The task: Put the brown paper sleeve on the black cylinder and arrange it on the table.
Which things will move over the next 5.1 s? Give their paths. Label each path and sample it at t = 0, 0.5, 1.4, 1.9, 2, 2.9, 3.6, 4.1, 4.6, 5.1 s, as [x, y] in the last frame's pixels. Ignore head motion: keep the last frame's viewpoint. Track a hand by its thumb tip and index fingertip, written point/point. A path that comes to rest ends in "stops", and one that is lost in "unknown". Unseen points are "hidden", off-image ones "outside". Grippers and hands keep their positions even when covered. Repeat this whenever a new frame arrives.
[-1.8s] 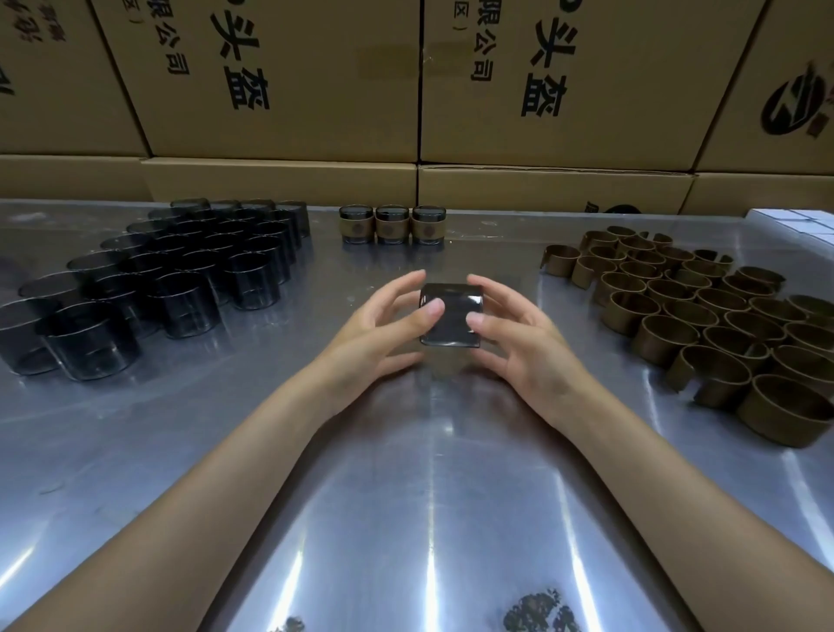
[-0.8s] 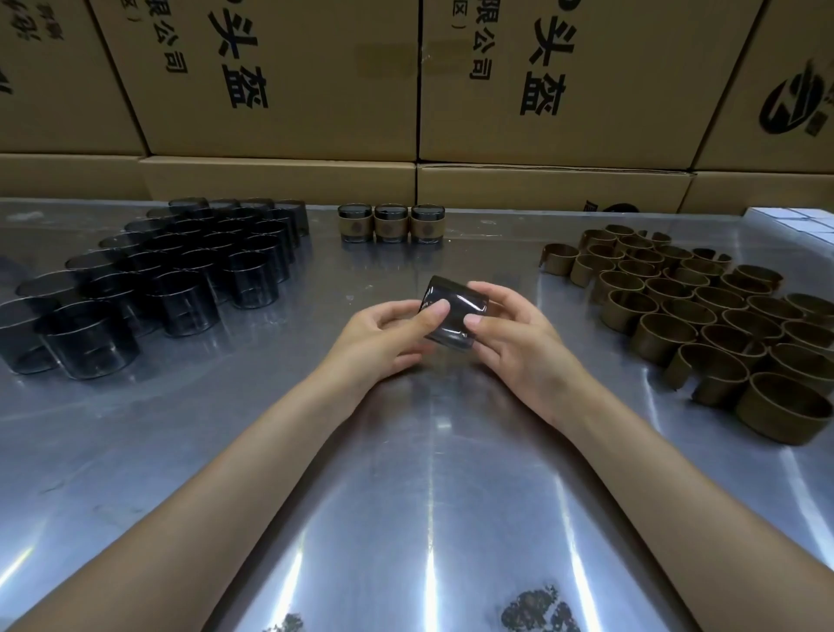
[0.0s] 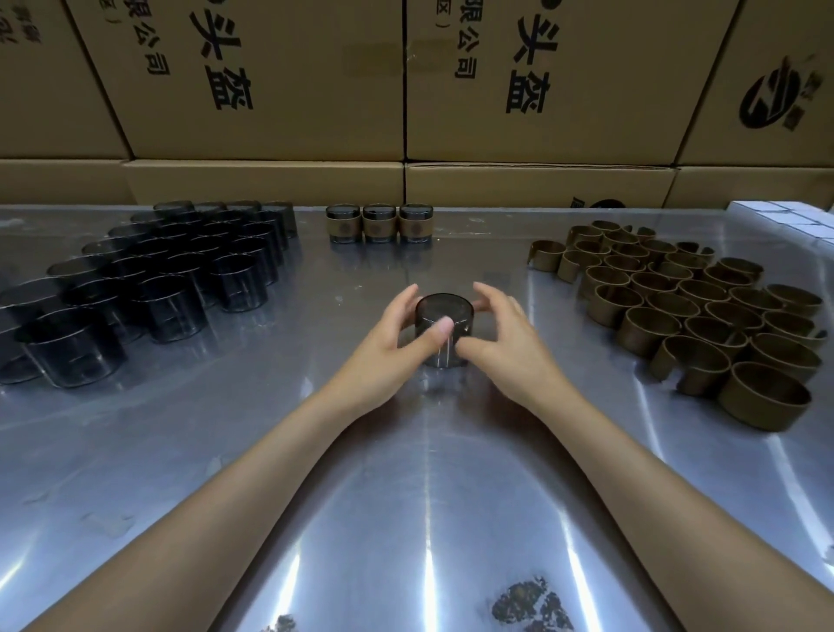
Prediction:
smoky black glass cylinder: [443, 330] [442, 332] [442, 332] [442, 332] [442, 332] [451, 314] [450, 313] [428, 308] [454, 312] [447, 349]
brown paper sleeve: [612, 306] [610, 312] [443, 272] [440, 290] [443, 293] [451, 271] [447, 294] [429, 292] [451, 312] [444, 323]
left hand: [446, 322]/[420, 280] [412, 292]/[413, 281] [410, 278]/[426, 277] [428, 297]/[428, 305] [433, 303]/[426, 304] [433, 281]/[440, 280] [410, 272]/[458, 287] [400, 270]/[428, 272] [425, 305]/[465, 315] [397, 252]/[454, 327]
right hand: [453, 339]/[471, 280] [574, 321]/[602, 294] [460, 306]/[452, 299] [463, 313]/[456, 318] [460, 309]/[457, 311] [462, 280]/[444, 280] [473, 282]/[462, 275] [457, 285]/[415, 310] [494, 299]/[435, 298] [474, 256]/[440, 318]

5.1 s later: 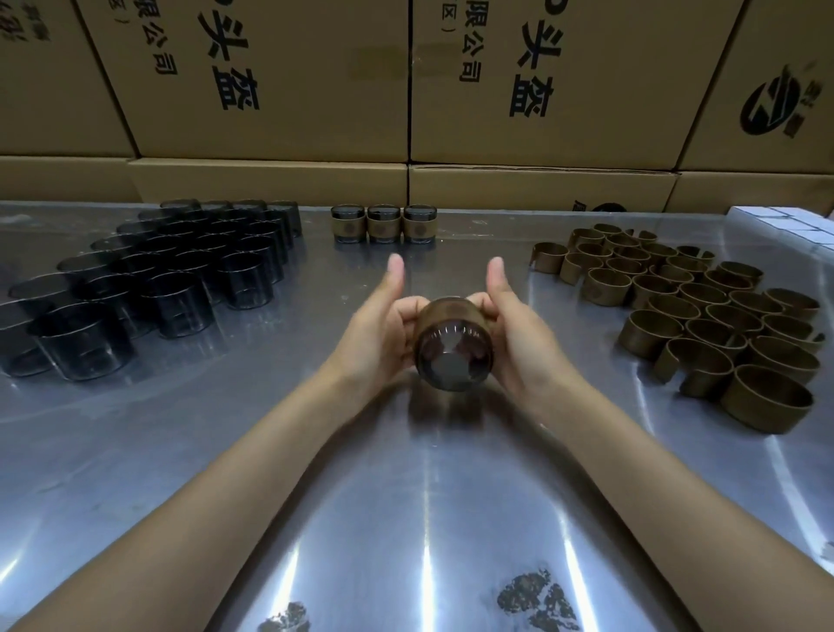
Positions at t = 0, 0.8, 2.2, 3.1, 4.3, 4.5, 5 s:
smoky black glass cylinder: [453, 347] [461, 364] [466, 292] [451, 233] [455, 226] stops
brown paper sleeve: [453, 319] [459, 345] [466, 297] [451, 235] [456, 226] stops
left hand: [406, 250]/[460, 325] [427, 272]/[464, 330] [483, 313]/[467, 296] [450, 241]/[442, 220] [458, 230]/[448, 211] [457, 230]/[447, 209] [445, 266]/[440, 237]
right hand: [480, 255]/[446, 316] [497, 254]/[475, 329] [513, 283]/[491, 292] [483, 301]/[465, 300] [478, 306]/[468, 301] [478, 306]/[467, 302] [477, 304]/[463, 315]

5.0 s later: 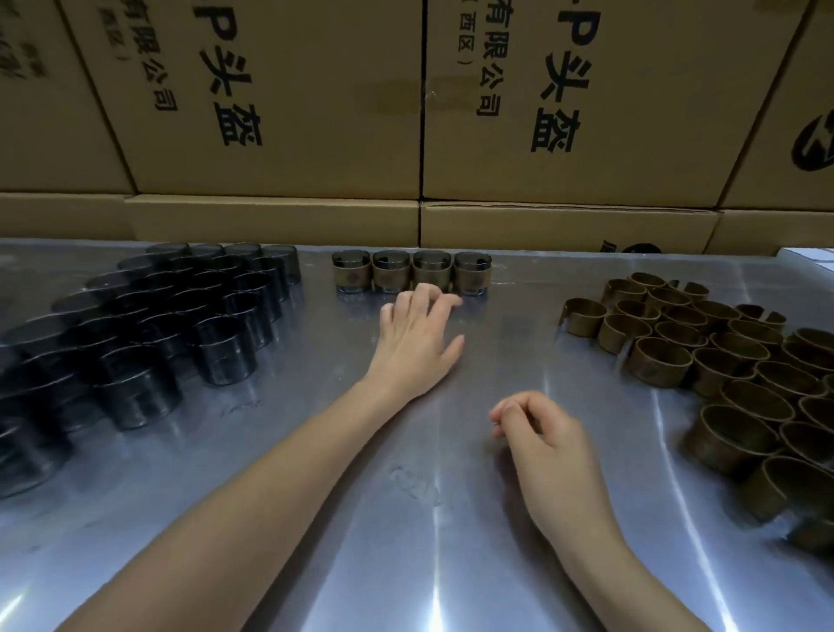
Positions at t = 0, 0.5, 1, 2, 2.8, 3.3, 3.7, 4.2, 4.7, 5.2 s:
smoky black glass cylinder: [137, 384] [101, 414] [244, 411] [458, 446] [454, 457] [448, 457] [426, 468] [441, 473] stops
left hand: [461, 333]/[456, 297] [235, 413]/[240, 364] [288, 405]/[286, 353] [488, 448]/[460, 377] [420, 375]/[447, 382] [483, 429]/[439, 387] [408, 375]/[438, 401] [399, 382]/[459, 415] [421, 378]/[451, 391] [494, 435]/[460, 391]
right hand: [506, 406]/[486, 417] [496, 416]/[477, 437] [490, 413]/[472, 432] [450, 444]/[479, 388] [413, 470]/[475, 401] [425, 462]/[474, 408] [401, 480]/[438, 393] [392, 487]/[445, 390] [401, 470]/[429, 382] [425, 482]/[430, 393]

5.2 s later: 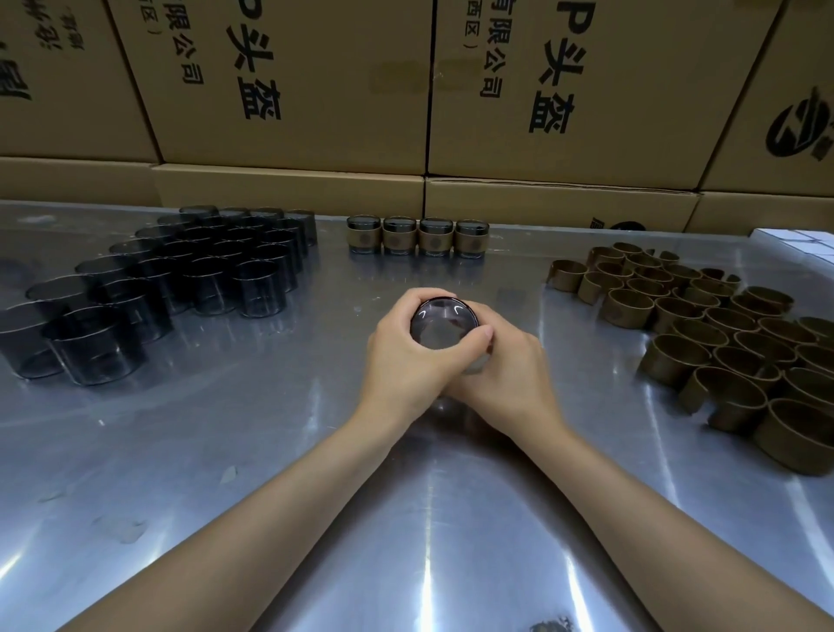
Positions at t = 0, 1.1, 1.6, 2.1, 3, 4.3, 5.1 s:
smoky black glass cylinder: [446, 331] [440, 350] [462, 330] [458, 318] [470, 326] [481, 331] [480, 348]
left hand: [484, 332]/[460, 300] [447, 302]/[442, 312] [464, 322]/[447, 294] [455, 323]/[429, 276] [465, 355]/[445, 290] [459, 350]/[453, 311] [446, 324]/[447, 302]
right hand: [431, 368]/[436, 306] [408, 379]/[427, 314] [423, 362]/[457, 297] [464, 315]/[460, 304] [469, 315]/[464, 304] [450, 358]/[486, 305] [586, 358]/[631, 318]

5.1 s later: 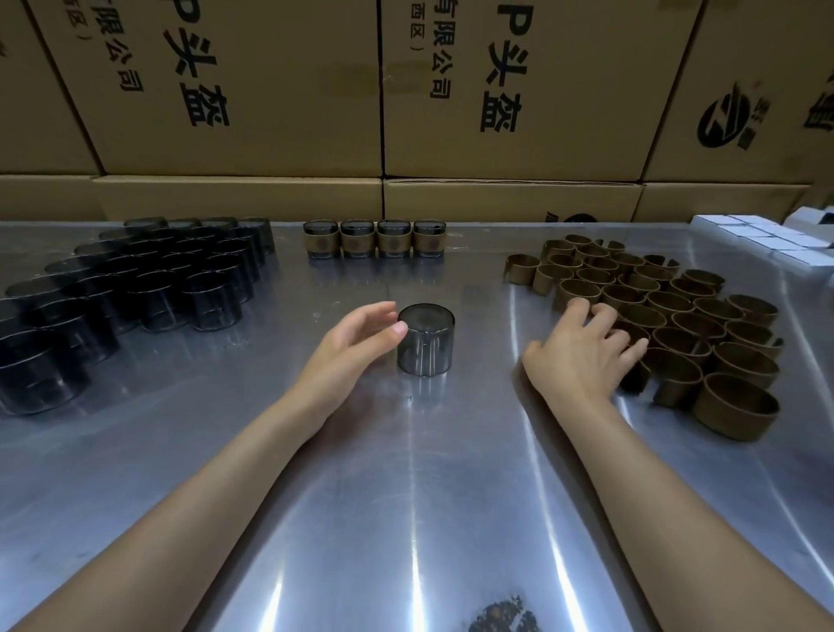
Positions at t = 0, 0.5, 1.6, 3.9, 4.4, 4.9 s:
smoky black glass cylinder: [426, 340] [426, 340] [426, 340] [416, 334] [424, 335] [403, 325]
brown paper sleeve: [618, 352] [499, 269] [406, 318] [411, 295] [422, 312] [401, 314]
left hand: [400, 325]/[401, 303] [402, 320]/[402, 309] [412, 307]/[421, 306] [394, 294]/[420, 304] [398, 296]/[418, 301] [382, 306]/[412, 315]
right hand: [540, 347]/[579, 307] [495, 297]/[482, 250] [443, 298]/[413, 297] unknown

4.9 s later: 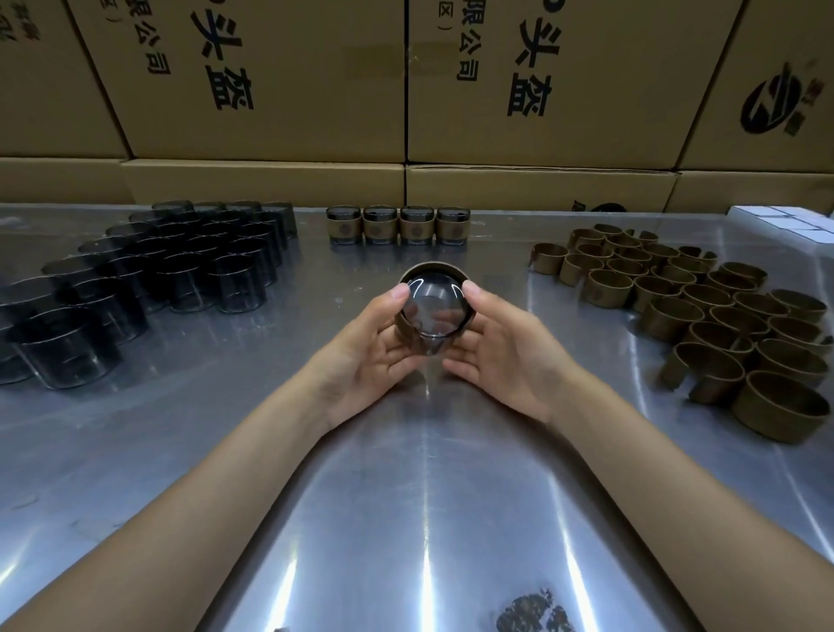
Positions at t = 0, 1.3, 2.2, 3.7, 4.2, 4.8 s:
smoky black glass cylinder: [434, 310] [439, 360] [448, 354] [491, 228] stops
brown paper sleeve: [434, 298] [438, 336] [454, 333] [493, 232] stops
left hand: [411, 291]/[439, 302] [392, 267]/[409, 336] [452, 302]/[453, 332] [499, 238]/[488, 214] [492, 226]/[481, 213] [489, 230]/[478, 207]
right hand: [452, 288]/[421, 303] [466, 266]/[456, 327] [488, 277]/[468, 330] [451, 324]/[457, 308] [444, 328]/[459, 301] [452, 329]/[457, 303]

